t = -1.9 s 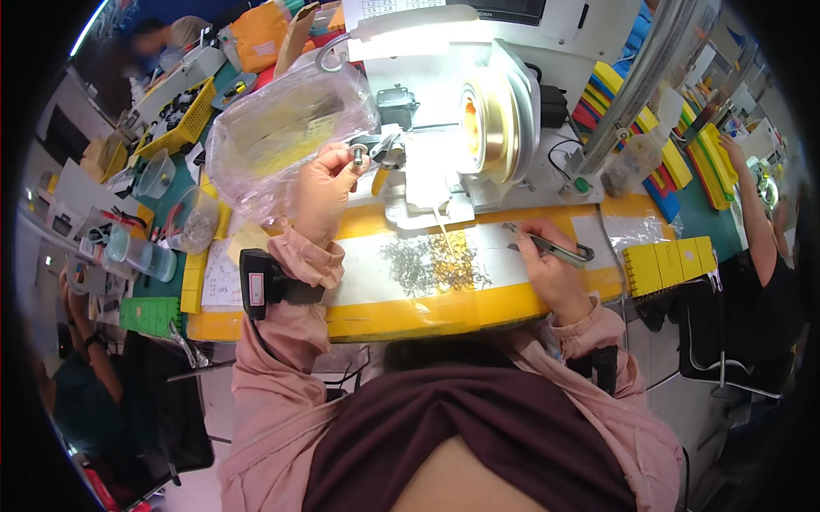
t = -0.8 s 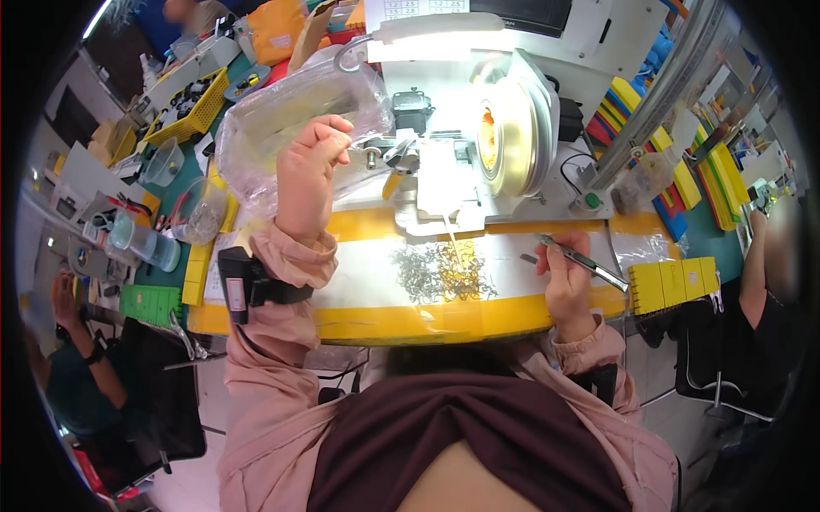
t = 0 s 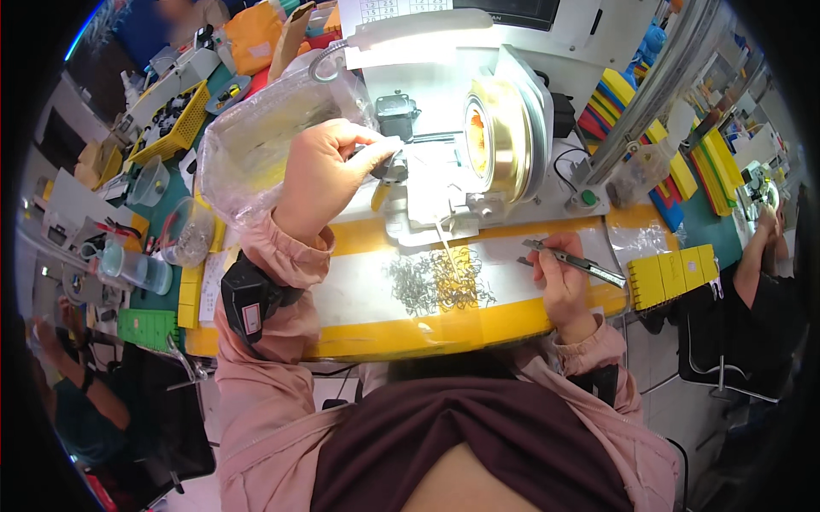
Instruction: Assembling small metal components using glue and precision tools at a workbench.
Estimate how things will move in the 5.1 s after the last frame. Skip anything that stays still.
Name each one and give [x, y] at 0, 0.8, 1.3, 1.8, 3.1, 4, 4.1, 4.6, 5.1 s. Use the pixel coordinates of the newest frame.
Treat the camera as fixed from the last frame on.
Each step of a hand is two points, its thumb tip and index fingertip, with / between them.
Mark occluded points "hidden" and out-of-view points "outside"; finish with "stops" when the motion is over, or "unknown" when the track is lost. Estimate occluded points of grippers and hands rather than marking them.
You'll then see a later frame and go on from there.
metal utility knife: [579, 262] [497, 296] [476, 208] [503, 265] hidden hidden hidden [575, 240] [575, 240]
small metal hook tied with fishing line: hidden hidden hidden hidden hidden [414, 149] [412, 151] [455, 230] [443, 232]
left hand: [385, 153]/[379, 145] [347, 144]/[344, 157] [359, 116]/[376, 120] [286, 111]/[303, 112] [234, 111]/[256, 102] [392, 146]/[353, 125] [409, 147]/[389, 142] [427, 231]/[462, 168] [440, 236]/[437, 210]
right hand: [543, 253]/[545, 246] [447, 279]/[453, 260] [429, 174]/[435, 156] [452, 226]/[454, 213] [409, 177]/[408, 165] [418, 140]/[423, 147] [412, 144]/[412, 146] [468, 222]/[471, 240] [456, 217]/[445, 230]

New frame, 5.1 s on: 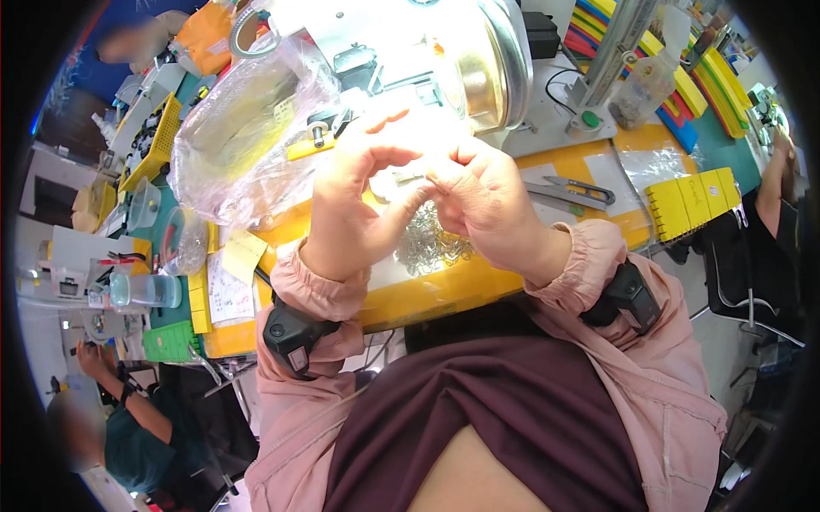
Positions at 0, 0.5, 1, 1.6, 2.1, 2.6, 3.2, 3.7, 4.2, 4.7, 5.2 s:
black thread snips: [580, 188] [580, 188] [579, 191] [579, 187] [485, 197] [514, 191] [564, 193] stops
white glue bottle with teal nozzle: hidden hidden hidden hidden hidden hidden [673, 38] [688, 96] [469, 51] [467, 48] [726, 76]
left hand: [423, 183]/[411, 155] [422, 183]/[417, 175] [428, 182]/[426, 175] [428, 183]/[420, 177] [430, 186]/[419, 178] [431, 182]/[427, 177] [414, 183]/[418, 176] [425, 180]/[422, 173] [432, 180]/[424, 174] [433, 179]/[427, 174] [427, 173]/[418, 172]
right hand: [433, 158]/[424, 176] [560, 183]/[560, 177] [583, 195]/[590, 188] [589, 194]/[589, 185] [483, 206]/[485, 196] [511, 201]/[511, 186] [680, 49]/[692, 51] [677, 119]/[656, 53] [439, 93]/[432, 79] [435, 102]/[427, 80] [737, 70]/[724, 62]

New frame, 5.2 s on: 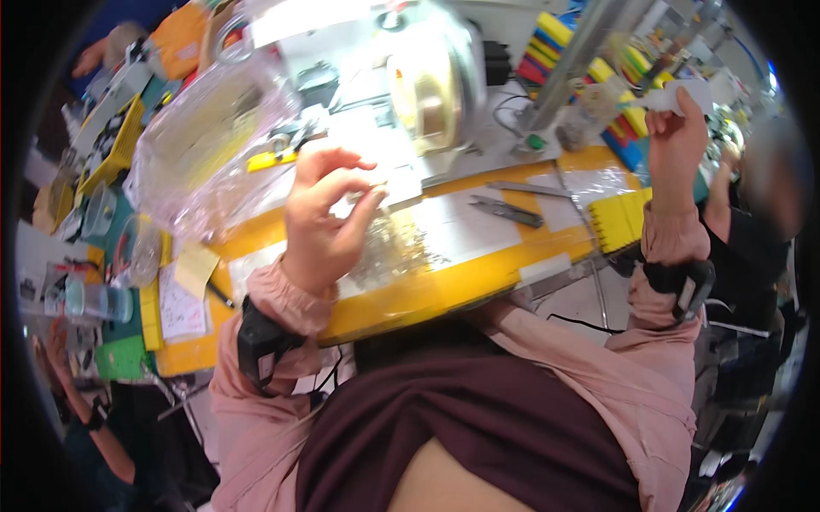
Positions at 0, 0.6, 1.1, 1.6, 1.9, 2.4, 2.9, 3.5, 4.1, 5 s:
metal utility knife: [529, 188] [529, 188] [525, 193] [544, 218] [449, 247] [431, 241] [434, 238] [478, 262] [475, 265] [500, 214]
white glue bottle with teal nozzle: [673, 99] [633, 66] stops
left hand: [378, 192]/[370, 190] [382, 188]/[379, 185] [375, 182]/[372, 175] [361, 188]/[365, 183] [372, 186]/[371, 180] [369, 188]/[370, 179] [367, 185]/[366, 182] [367, 187]/[365, 183] [366, 189]/[368, 185] [219, 138]/[231, 140]
right hand: [685, 92]/[672, 86] [618, 100]/[623, 100] [558, 197]/[557, 193] [501, 213]/[510, 195] [405, 221]/[422, 197] [394, 217]/[405, 192] [398, 215]/[407, 193] [438, 240]/[457, 221] [428, 235]/[451, 219] [553, 21]/[554, 37]

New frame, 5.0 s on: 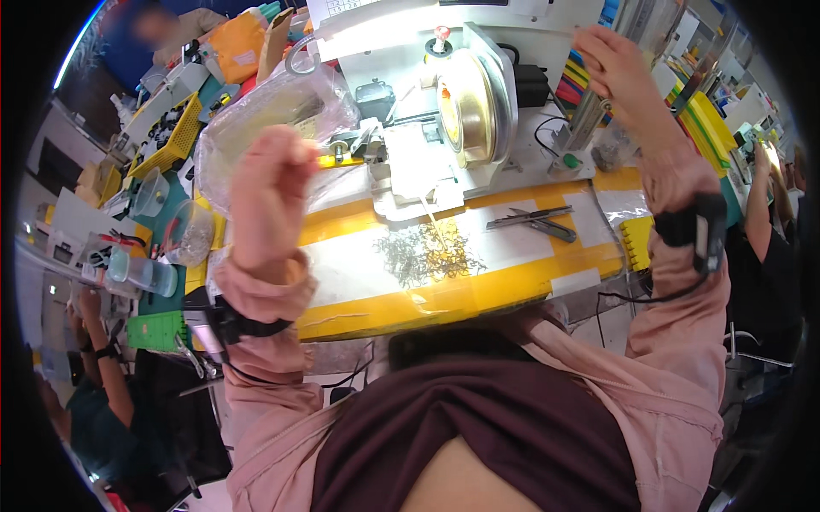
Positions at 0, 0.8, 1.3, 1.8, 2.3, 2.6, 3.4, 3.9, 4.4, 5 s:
left hand: [280, 141]/[291, 144] [206, 127]/[216, 94] [211, 104]/[196, 87] [492, 226]/[513, 206] [513, 229]/[501, 216] [502, 224]/[505, 206] [499, 217]/[499, 200] [501, 215]/[502, 197] [486, 213]/[490, 203] [472, 247]/[474, 239]
right hand: [573, 42]/[576, 58] [566, 277]/[575, 273] [547, 258]/[552, 254] [532, 243]/[527, 245] [545, 235]/[572, 219] [534, 234]/[554, 223] [526, 214]/[549, 215] [546, 227]/[572, 216] [581, 201]/[601, 164] [622, 124]/[608, 112]

